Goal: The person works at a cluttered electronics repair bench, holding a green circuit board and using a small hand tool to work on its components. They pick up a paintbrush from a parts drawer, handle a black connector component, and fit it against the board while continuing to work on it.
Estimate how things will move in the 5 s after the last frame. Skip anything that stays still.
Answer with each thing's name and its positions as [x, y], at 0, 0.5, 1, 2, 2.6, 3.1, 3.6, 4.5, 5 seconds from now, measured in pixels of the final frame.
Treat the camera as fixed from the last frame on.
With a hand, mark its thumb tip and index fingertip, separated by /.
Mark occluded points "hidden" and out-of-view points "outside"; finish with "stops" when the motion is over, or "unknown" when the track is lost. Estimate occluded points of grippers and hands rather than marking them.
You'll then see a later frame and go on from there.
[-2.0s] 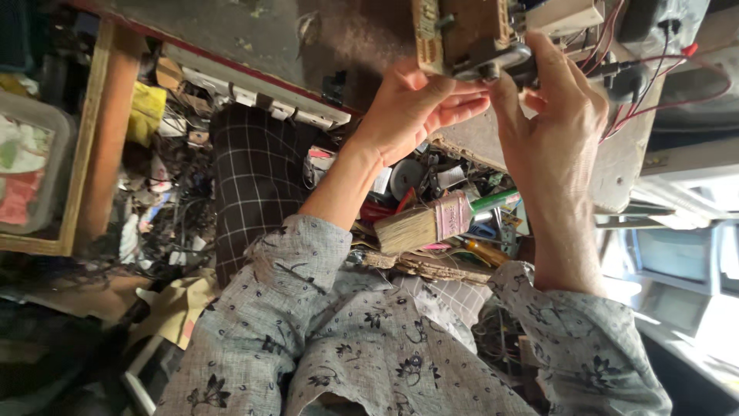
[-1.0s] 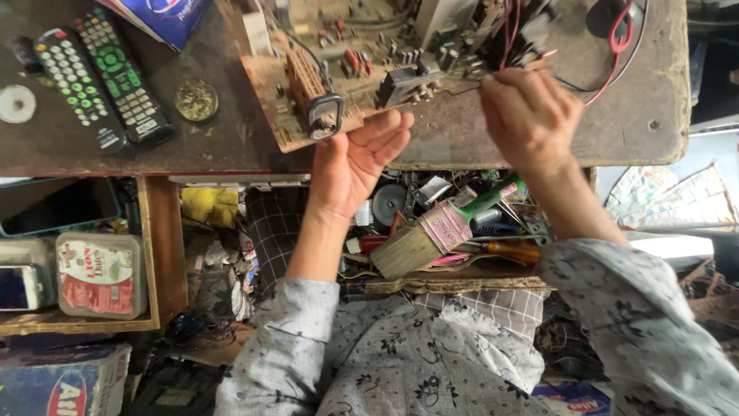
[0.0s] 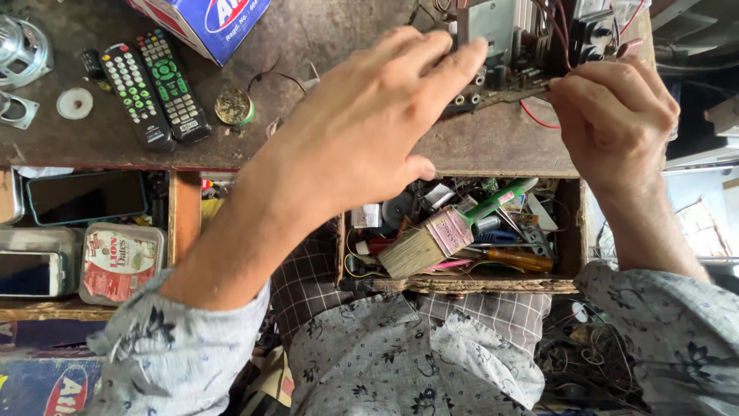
green and brown circuit board: [502, 64] [499, 75] [496, 78] [489, 74] [496, 73] [501, 15] [415, 14] [406, 17] [406, 17]
black RCA connector block: [464, 92] [461, 111] [463, 113] [466, 105] [471, 105] [470, 42] outside outside outside
left hand: [433, 160]/[480, 32] [446, 125]/[473, 89] [429, 117]/[472, 91] [457, 108]/[468, 78] [447, 101]/[459, 84] [436, 108]/[443, 18] outside outside outside
right hand: [566, 90]/[564, 87] [559, 95]/[565, 101] [563, 100]/[566, 100] [575, 102]/[575, 100] [577, 99]/[575, 95] [587, 36]/[594, 24] unknown

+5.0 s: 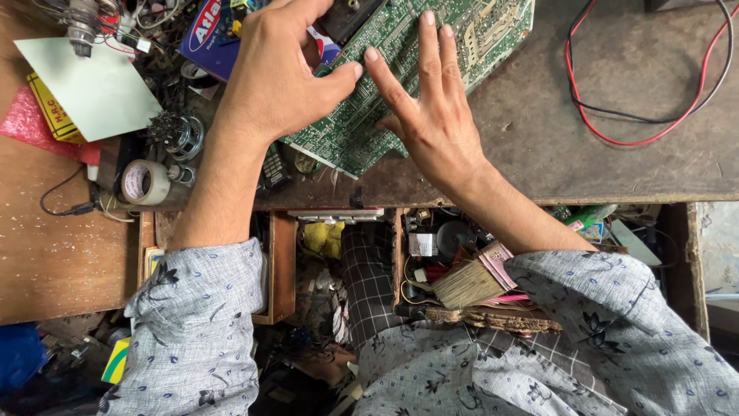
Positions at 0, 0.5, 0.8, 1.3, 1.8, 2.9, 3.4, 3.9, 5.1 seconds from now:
left hand: [351, 67]/outside [356, 60]/[353, 20] [357, 62]/[353, 20] [357, 66]/[349, 14] [349, 70]/[351, 5] [353, 65]/[351, 10] [352, 65]/[349, 20] [353, 65]/[353, 16] [353, 68]/[343, 42]
right hand: [384, 124]/[372, 62] [385, 123]/[372, 63] [386, 123]/[375, 61] [385, 123]/[372, 60] [386, 124]/[368, 58] [384, 125]/[367, 61] [384, 123]/[367, 62] [386, 125]/[371, 65] [382, 128]/[387, 42]

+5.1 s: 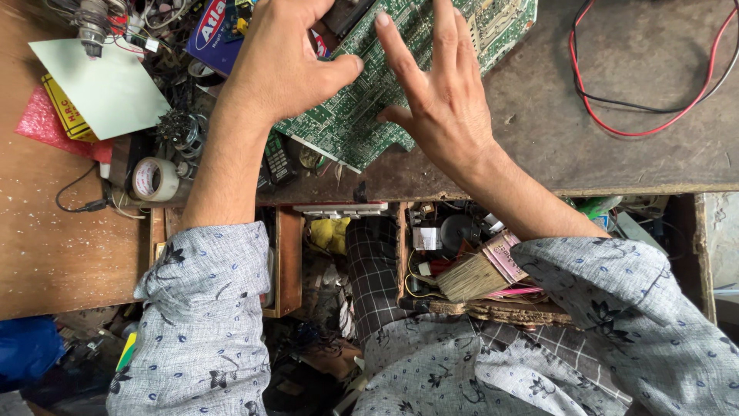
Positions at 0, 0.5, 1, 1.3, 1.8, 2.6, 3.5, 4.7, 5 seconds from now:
green and brown circuit board: [402, 69] [401, 71] [402, 70] [402, 70] [402, 70] [427, 71] [494, 146] [429, 167] [422, 162]
black RCA connector block: [345, 14] [345, 15] [350, 15] [352, 15] [355, 15] [380, 16] hidden [452, 206] [452, 206]
left hand: [354, 57]/[343, 32] [349, 61]/[347, 29] [352, 60]/[352, 21] [353, 60]/[356, 18] [352, 60]/[354, 12] [367, 64]/[357, 20] [427, 208]/[448, 183] [335, 247]/[293, 233] [394, 255]/[367, 232]
right hand: [384, 119]/[386, 30] [383, 120]/[390, 32] [386, 124]/[392, 34] [384, 122]/[392, 34] [386, 122]/[398, 30] [501, 25]/outside [607, 162]/[630, 120] [482, 247]/[495, 212] [438, 237]/[418, 183]

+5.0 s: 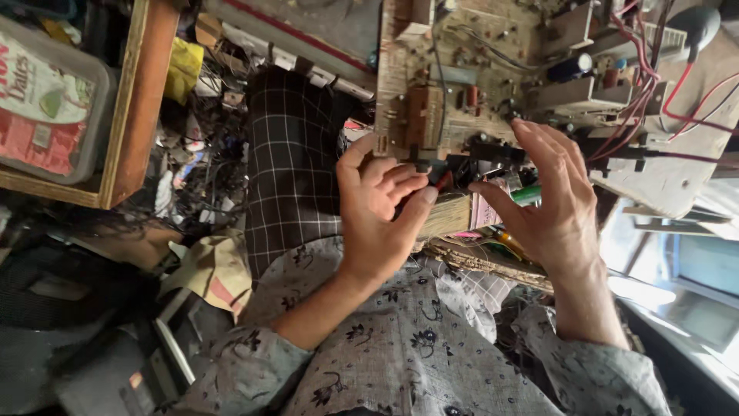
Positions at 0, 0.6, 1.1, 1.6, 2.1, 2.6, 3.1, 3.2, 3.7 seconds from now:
green and brown circuit board: [502, 87] [505, 68] [509, 66] [510, 67] [506, 64] [505, 62] [512, 89] [512, 89] [513, 115]
black RCA connector block: [494, 150] [493, 146] [494, 145] [490, 145] [485, 141] [481, 141] [492, 154] [492, 154] [492, 168]
left hand: [423, 195]/[377, 142] [452, 171]/[454, 152] [450, 173]/[461, 168] [442, 172]/[461, 166] [442, 161]/[457, 151] [450, 164]/[461, 155] [377, 175]/[352, 137] [380, 168]/[353, 122] [394, 144]/[397, 123]
right hand: [475, 188]/[523, 126] [480, 171]/[507, 122] [495, 155]/[498, 128] [487, 159]/[488, 132] [481, 153]/[482, 126] [478, 155]/[478, 126] [546, 218]/[574, 199] [563, 220]/[595, 204] [558, 207]/[643, 189]

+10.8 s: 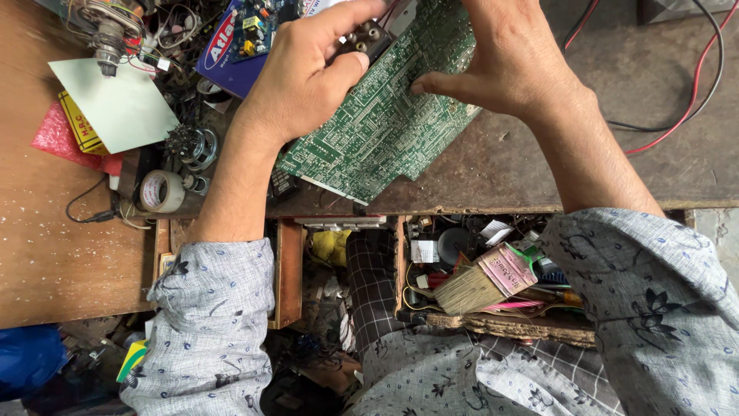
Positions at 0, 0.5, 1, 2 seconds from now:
black RCA connector block: [367, 40] [370, 39] [343, 21] [343, 37]
left hand: [353, 56]/[374, 5] [356, 50]/[382, 15] [342, 32]/outside [324, 50]/outside

